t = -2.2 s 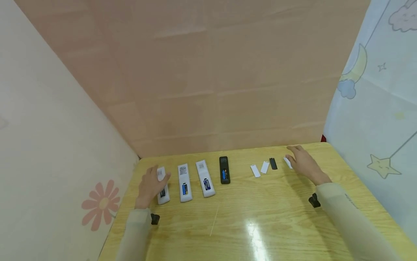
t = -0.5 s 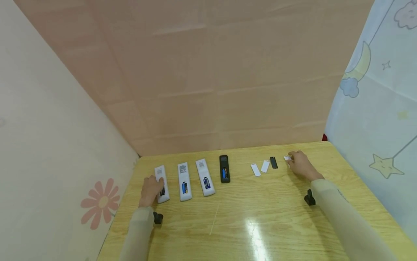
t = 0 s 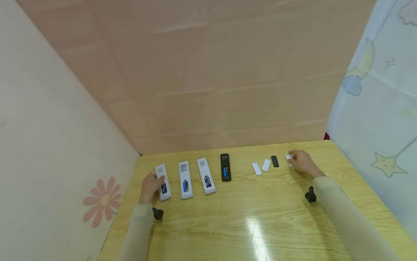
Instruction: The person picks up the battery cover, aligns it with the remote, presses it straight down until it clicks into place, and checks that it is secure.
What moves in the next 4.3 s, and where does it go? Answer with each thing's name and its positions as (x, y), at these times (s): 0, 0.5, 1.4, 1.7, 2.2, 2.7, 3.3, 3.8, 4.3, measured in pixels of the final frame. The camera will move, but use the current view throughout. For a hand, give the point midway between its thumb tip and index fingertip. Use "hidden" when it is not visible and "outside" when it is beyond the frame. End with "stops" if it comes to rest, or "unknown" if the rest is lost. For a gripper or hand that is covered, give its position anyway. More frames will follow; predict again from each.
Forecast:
white remote control: (163, 182) (163, 182) (164, 182) (164, 182) (164, 180) (166, 178) (168, 176) (170, 173) (174, 171)
white battery cover: (289, 159) (290, 161) (292, 161) (291, 160) (288, 160) (285, 159) (280, 158) (276, 158) (270, 155)
left hand: (161, 181) (161, 180) (160, 179) (160, 179) (160, 177) (162, 174) (164, 171) (166, 168) (171, 167)
right hand: (294, 157) (296, 158) (298, 157) (297, 156) (294, 155) (291, 155) (286, 154) (281, 154) (275, 151)

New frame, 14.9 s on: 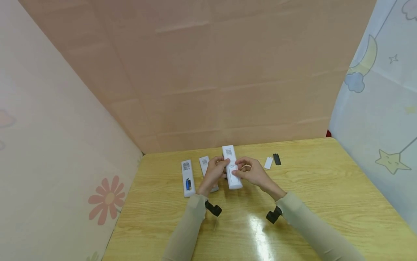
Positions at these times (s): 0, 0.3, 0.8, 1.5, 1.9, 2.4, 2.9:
left hand: (231, 159) (231, 160) (231, 159) (231, 159) (231, 159) (230, 159) (223, 158)

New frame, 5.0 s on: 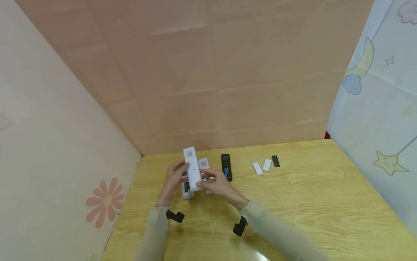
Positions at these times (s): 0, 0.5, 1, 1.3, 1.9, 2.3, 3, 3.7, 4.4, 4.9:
white remote control: (193, 169) (186, 170) (179, 173) (175, 174) (171, 177) (170, 179) (168, 183) (168, 187) stops
white battery cover: (194, 176) (187, 177) (180, 180) (176, 182) (172, 184) (171, 186) (169, 190) (168, 193) stops
left hand: (190, 163) (183, 165) (176, 168) (172, 170) (168, 174) (166, 176) (165, 181) (164, 185) stops
right hand: (200, 178) (193, 180) (185, 184) (181, 185) (177, 188) (176, 190) (174, 194) (173, 198) stops

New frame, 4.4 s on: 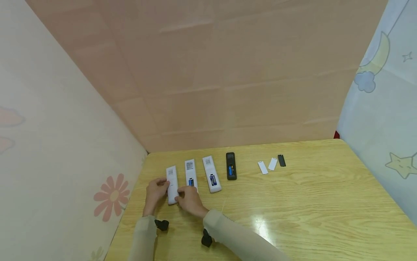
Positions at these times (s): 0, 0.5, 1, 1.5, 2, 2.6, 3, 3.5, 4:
left hand: (169, 183) (169, 184) (168, 181) (171, 177) (175, 174) (177, 173) (179, 172) (183, 172) (190, 172)
right hand: (177, 197) (177, 198) (178, 198) (181, 195) (187, 188) (204, 178) (212, 171) (222, 165) (231, 161)

